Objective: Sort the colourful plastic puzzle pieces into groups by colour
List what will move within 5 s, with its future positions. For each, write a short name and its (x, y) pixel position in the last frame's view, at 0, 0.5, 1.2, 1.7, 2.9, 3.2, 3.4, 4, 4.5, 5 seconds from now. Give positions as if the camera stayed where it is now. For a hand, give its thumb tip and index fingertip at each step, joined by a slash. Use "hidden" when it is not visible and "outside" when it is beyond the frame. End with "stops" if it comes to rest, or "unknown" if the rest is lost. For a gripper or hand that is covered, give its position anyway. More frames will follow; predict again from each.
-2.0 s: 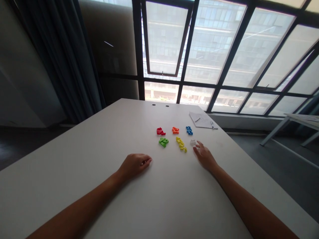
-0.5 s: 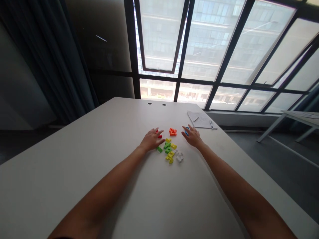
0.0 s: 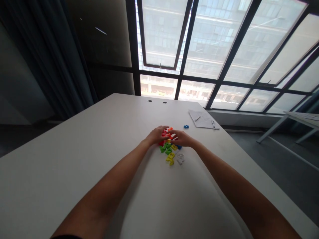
pile of colourful plastic puzzle pieces: (170, 145) (172, 149) (171, 149) (169, 153) (167, 154) (162, 161) (164, 161) stops
left hand: (169, 137)/(169, 127) (173, 141)/(168, 127) (169, 150)/(170, 138) (168, 149)/(169, 145) (166, 161)/(169, 146) (160, 174)/(162, 155) (162, 166)/(164, 155) (168, 176)/(169, 152) (166, 167)/(170, 159) (164, 172)/(169, 158)
right hand: (171, 141)/(166, 134) (175, 126)/(174, 124) (179, 154)/(177, 138) (173, 151)/(172, 143) (169, 164)/(171, 143) (164, 181)/(163, 152) (165, 170)/(165, 152) (172, 161)/(173, 147) (169, 165)/(165, 157) (168, 175)/(165, 154)

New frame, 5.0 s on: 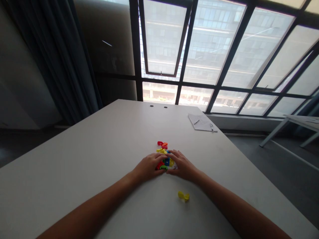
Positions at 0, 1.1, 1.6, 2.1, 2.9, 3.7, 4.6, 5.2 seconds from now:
left hand: (164, 171)/(168, 158) (166, 168)/(169, 154) (164, 162)/(169, 157) (165, 177)/(168, 155) (163, 177)/(166, 152) (163, 172)/(164, 148) (165, 155)/(164, 144) (162, 178)/(163, 151)
right hand: (168, 173)/(165, 154) (170, 165)/(167, 154) (171, 162)/(168, 152) (171, 184)/(165, 155) (181, 194)/(166, 156) (170, 176)/(168, 148) (168, 165)/(166, 154) (164, 160)/(165, 149)

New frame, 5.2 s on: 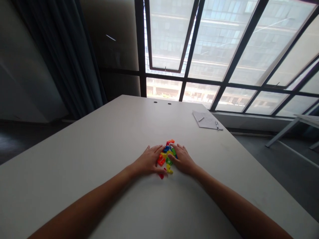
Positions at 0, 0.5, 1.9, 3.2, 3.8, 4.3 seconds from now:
pile of colourful plastic puzzle pieces: (167, 158) (164, 156) (156, 154) (129, 143) (130, 142) (129, 140)
left hand: (165, 174)/(166, 147) (160, 151)/(164, 148) (183, 159)/(180, 153) (157, 146)/(157, 138) (146, 146)/(149, 143) (140, 142)/(141, 139)
right hand: (167, 156)/(169, 145) (167, 152)/(167, 142) (187, 143)/(184, 143) (184, 147)/(182, 147) (184, 148)/(181, 147) (182, 151)/(179, 150)

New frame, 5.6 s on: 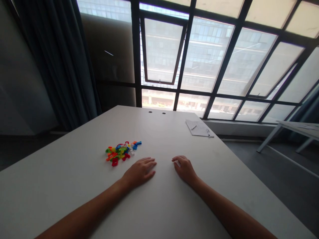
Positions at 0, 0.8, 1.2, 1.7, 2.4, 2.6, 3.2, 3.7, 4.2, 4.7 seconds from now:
left hand: (154, 171)/(158, 164) (155, 177)/(158, 178) (153, 174)/(157, 174) (158, 181)/(163, 182) (152, 174)/(156, 174) (155, 174)/(157, 175) (156, 177)/(161, 175) (157, 179)/(159, 158) (156, 185)/(159, 164) (156, 185)/(158, 164)
right hand: (177, 163)/(172, 162) (175, 164)/(171, 162) (174, 166)/(169, 166) (173, 168)/(169, 167) (172, 169)/(168, 169) (173, 166)/(169, 167) (176, 171)/(172, 171) (171, 177)/(174, 155) (167, 194)/(167, 166) unknown

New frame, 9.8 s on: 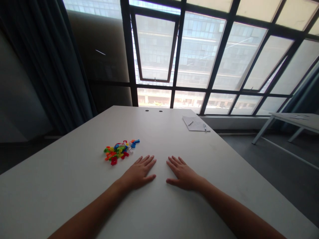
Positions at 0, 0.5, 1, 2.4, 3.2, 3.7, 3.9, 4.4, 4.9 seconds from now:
pile of colourful plastic puzzle pieces: (120, 151) (120, 151) (120, 151) (122, 150) (125, 152) (125, 153) (125, 153) (126, 155) (139, 165)
right hand: (166, 182)/(166, 162) (166, 182)/(166, 162) (166, 182)/(166, 161) (175, 163)/(172, 162) stops

